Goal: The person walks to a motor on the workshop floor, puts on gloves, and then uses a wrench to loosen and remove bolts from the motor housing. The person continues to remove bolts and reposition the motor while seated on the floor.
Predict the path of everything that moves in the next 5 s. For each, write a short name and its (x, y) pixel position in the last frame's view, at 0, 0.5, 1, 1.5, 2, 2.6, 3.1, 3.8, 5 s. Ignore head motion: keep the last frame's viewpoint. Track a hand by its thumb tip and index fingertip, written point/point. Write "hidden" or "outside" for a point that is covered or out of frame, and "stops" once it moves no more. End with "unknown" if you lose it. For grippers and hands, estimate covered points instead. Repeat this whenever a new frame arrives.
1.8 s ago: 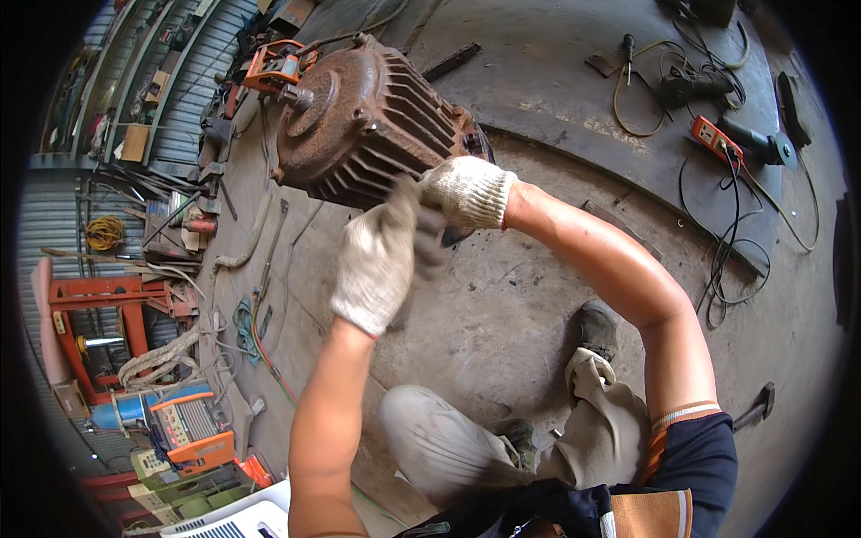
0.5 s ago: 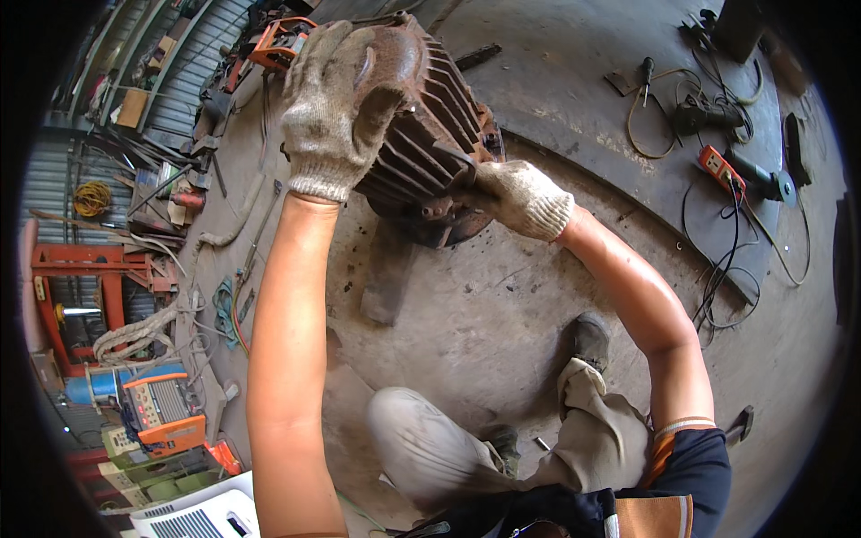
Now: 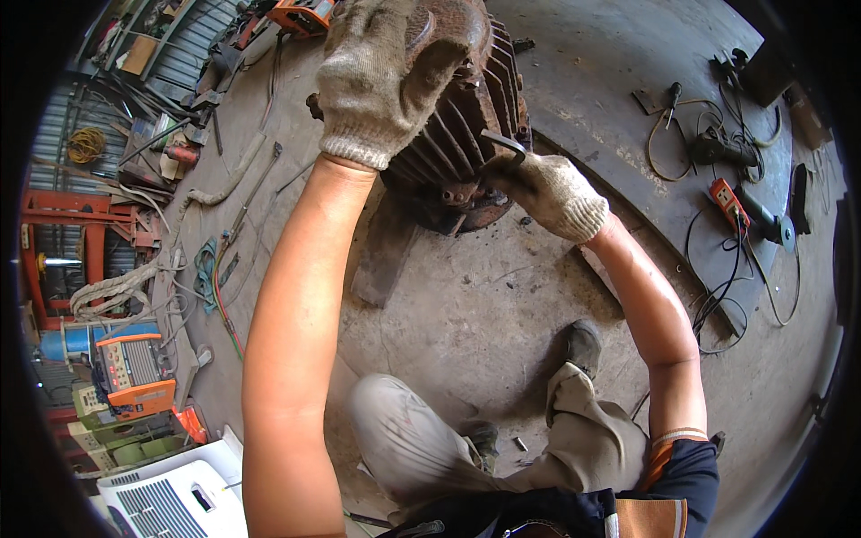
rusty finned electric motor: (437, 114) (438, 107) (440, 112) (440, 100) (435, 100) (445, 102) stops
black L-shaped hex key: (503, 151) (486, 172) (510, 151) (485, 165) (468, 170) (487, 171) (502, 163) (498, 116) (486, 154)
left hand: (463, 46)/outside (447, 8)/outside (489, 5)/outside (453, 20)/(360, 19) (429, 32)/(370, 35) (441, 19)/(382, 21) (446, 15)/(387, 15) (436, 22)/(383, 24) (438, 16)/(382, 20)
right hand: (498, 178)/(490, 166) (491, 193)/(481, 177) (496, 180)/(504, 170) (480, 188)/(486, 177) (462, 188)/(474, 170) (482, 186)/(477, 164) (495, 154)/(494, 128) (493, 107)/(481, 128) (482, 161)/(490, 136)

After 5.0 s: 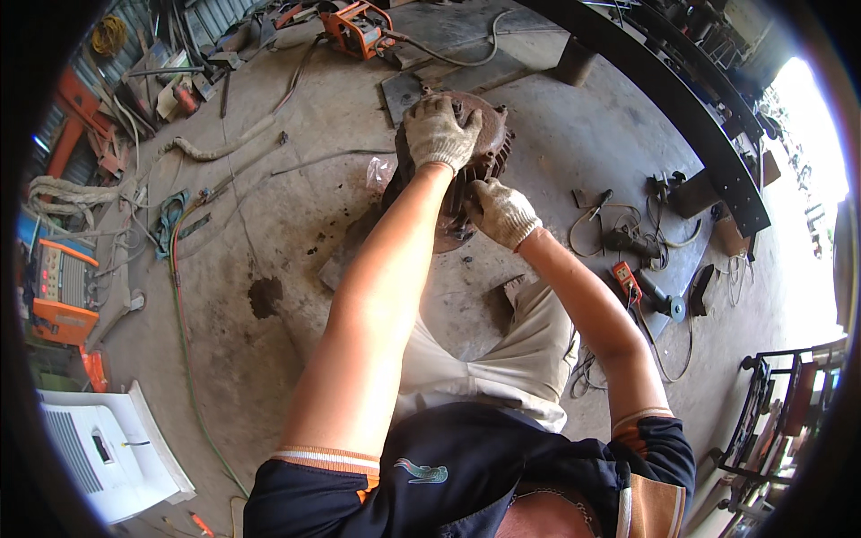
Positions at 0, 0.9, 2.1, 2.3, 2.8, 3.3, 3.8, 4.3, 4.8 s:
black L-shaped hex key: (471, 202) (467, 191) (447, 199) (465, 207) (468, 202) (448, 179) (458, 182) (468, 186) (464, 197)
left hand: (477, 113)/(443, 97) (476, 115)/(441, 99) (475, 114)/(440, 98) (476, 114)/(441, 98) (462, 110)/(443, 98) (456, 110)/(436, 100) (452, 108)/(433, 102) (448, 107)/(430, 103) (446, 105)/(422, 100)
right hand: (468, 205)/(476, 192) (466, 181)/(474, 184) (456, 214)/(453, 203) (456, 220)/(469, 210) (463, 206)/(457, 189) (453, 180)/(457, 185) (437, 219)/(437, 210) (456, 195)/(452, 190) (429, 196)/(433, 197)

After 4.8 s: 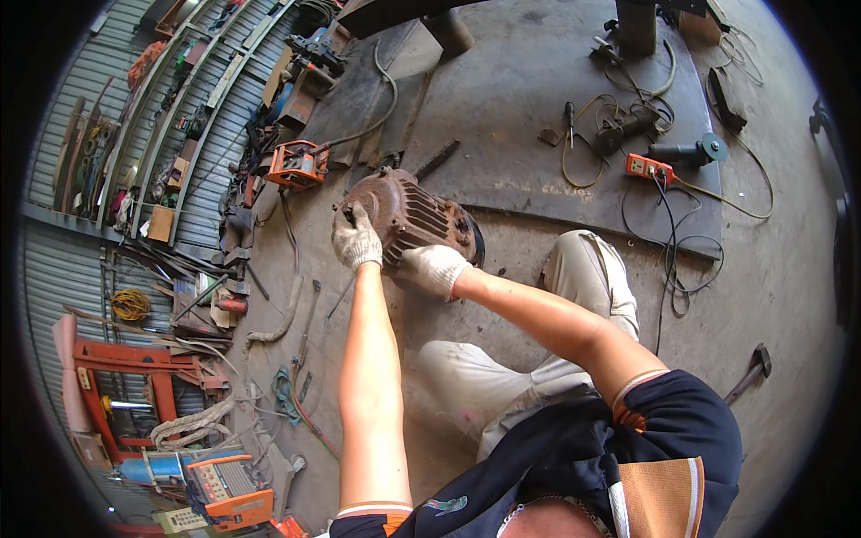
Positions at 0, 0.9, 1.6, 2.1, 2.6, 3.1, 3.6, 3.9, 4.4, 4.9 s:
black L-shaped hex key: (428, 249) (438, 266) (421, 252) (438, 256) (470, 251) (483, 249) (489, 253) stops
right hand: (401, 274)/(410, 267) (398, 280)/(399, 272) (407, 258)/(414, 242) (433, 266)/(427, 251) (461, 230)/(466, 222) (498, 217)/(499, 223) (505, 213)/(505, 221) (507, 211)/(507, 218) (519, 216)/(516, 223) (519, 218)/(519, 225)

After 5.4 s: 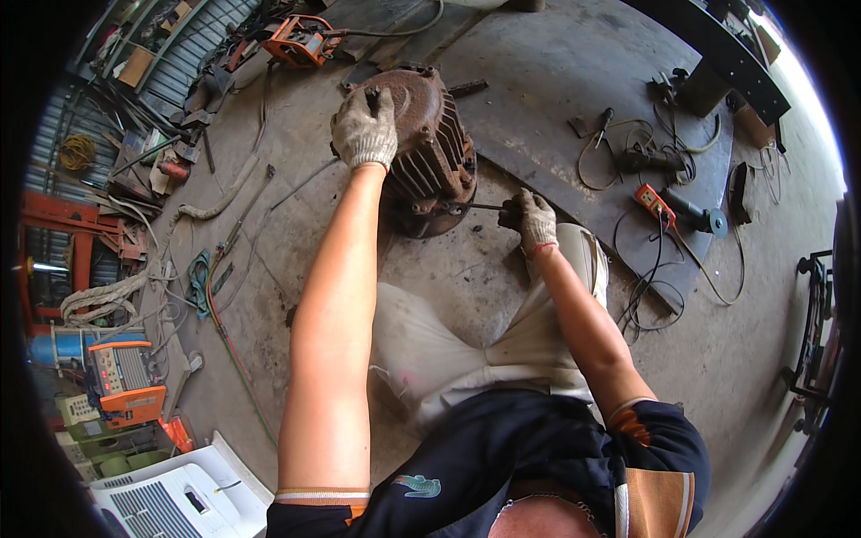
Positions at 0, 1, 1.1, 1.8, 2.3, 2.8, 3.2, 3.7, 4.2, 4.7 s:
black L-shaped hex key: (484, 207) (485, 214) (485, 215) (509, 161) (471, 142) (463, 151) (466, 149) (476, 148) stops
right hand: (525, 188)/(518, 194) (530, 196)/(521, 203) (531, 195)/(522, 202) (530, 144)/(528, 150) (467, 133)/(471, 129) (468, 155)/(458, 144) (473, 151)/(457, 137) (489, 111)/(481, 118) (472, 139)/(464, 136) (475, 142)/(469, 130)

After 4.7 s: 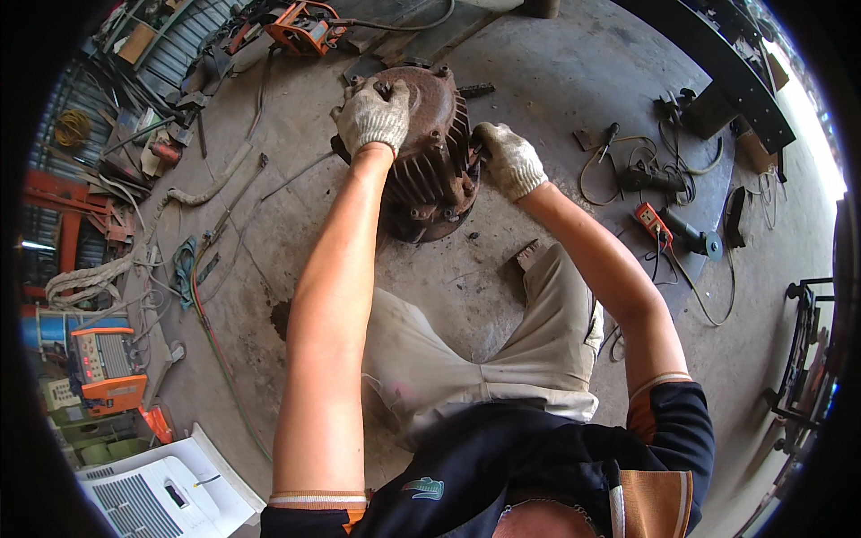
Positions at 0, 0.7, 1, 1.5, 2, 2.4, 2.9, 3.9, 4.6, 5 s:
rusty finned electric motor: (420, 145) (414, 145) (414, 147) (412, 145) (414, 145) (414, 145) (413, 143) (416, 138) (420, 135) (406, 132)
black L-shaped hex key: (480, 151) (486, 153) (490, 142) (489, 150) (484, 154) (475, 155) (483, 189) (491, 262) (488, 272) (488, 272)
left hand: (402, 83)/(377, 85) (469, 115)/(373, 81) (452, 118)/(382, 80) (448, 121)/(385, 82) (454, 120)/(384, 79) (434, 94)/(364, 76) (428, 97)/(367, 79) (425, 98)/(363, 78) (397, 105)/(369, 90) (429, 155)/(353, 143)
right hand: (483, 149)/(478, 136) (470, 132)/(482, 124) (484, 124)/(475, 120) (486, 104)/(478, 116) (477, 149)/(469, 134) (487, 138)/(488, 122) (507, 152)/(503, 151) (486, 264)/(487, 263) (423, 52)/(414, 56) (415, 36)/(399, 55)

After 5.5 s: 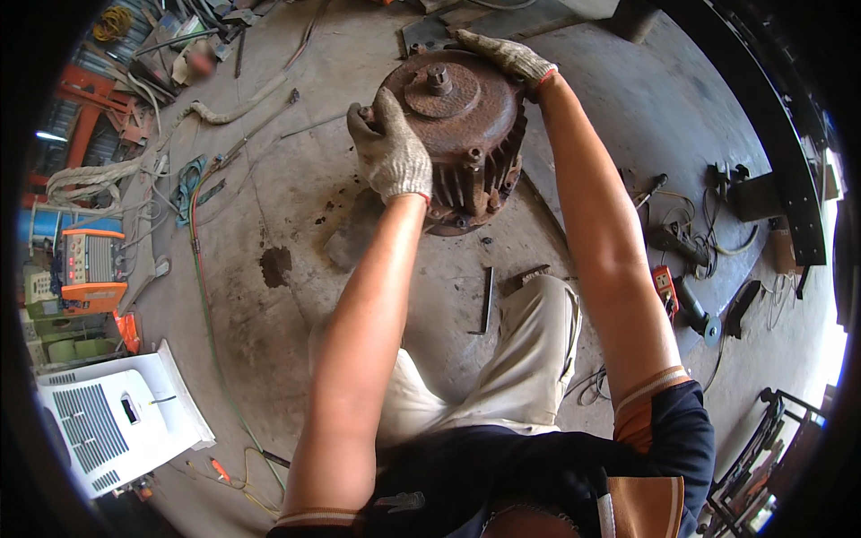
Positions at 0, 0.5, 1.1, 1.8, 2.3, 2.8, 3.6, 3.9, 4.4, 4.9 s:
rusty finned electric motor: (451, 132) (445, 140) (434, 144) (441, 147) (436, 150) (415, 156) (414, 157) (410, 157) stops
black L-shaped hex key: (487, 301) (487, 301) (487, 301) (487, 301) (495, 294) (474, 294) (415, 243) (410, 239) (405, 237) (394, 245)
left hand: (385, 90)/(358, 107) (366, 72)/(370, 75) (362, 73)/(366, 70) (367, 113)/(366, 97) (376, 114)/(372, 96) (403, 115)/(380, 95) (426, 152)/(385, 88) stops
right hand: (468, 43)/(450, 33) (487, 55)/(493, 66) (486, 79)/(498, 86) (534, 101)/(531, 103) (492, 313)/(495, 310) (491, 298)/(485, 288) (465, 222)/(463, 211) (462, 218)/(462, 209) (453, 219)/(457, 206) (444, 225)/(442, 212)

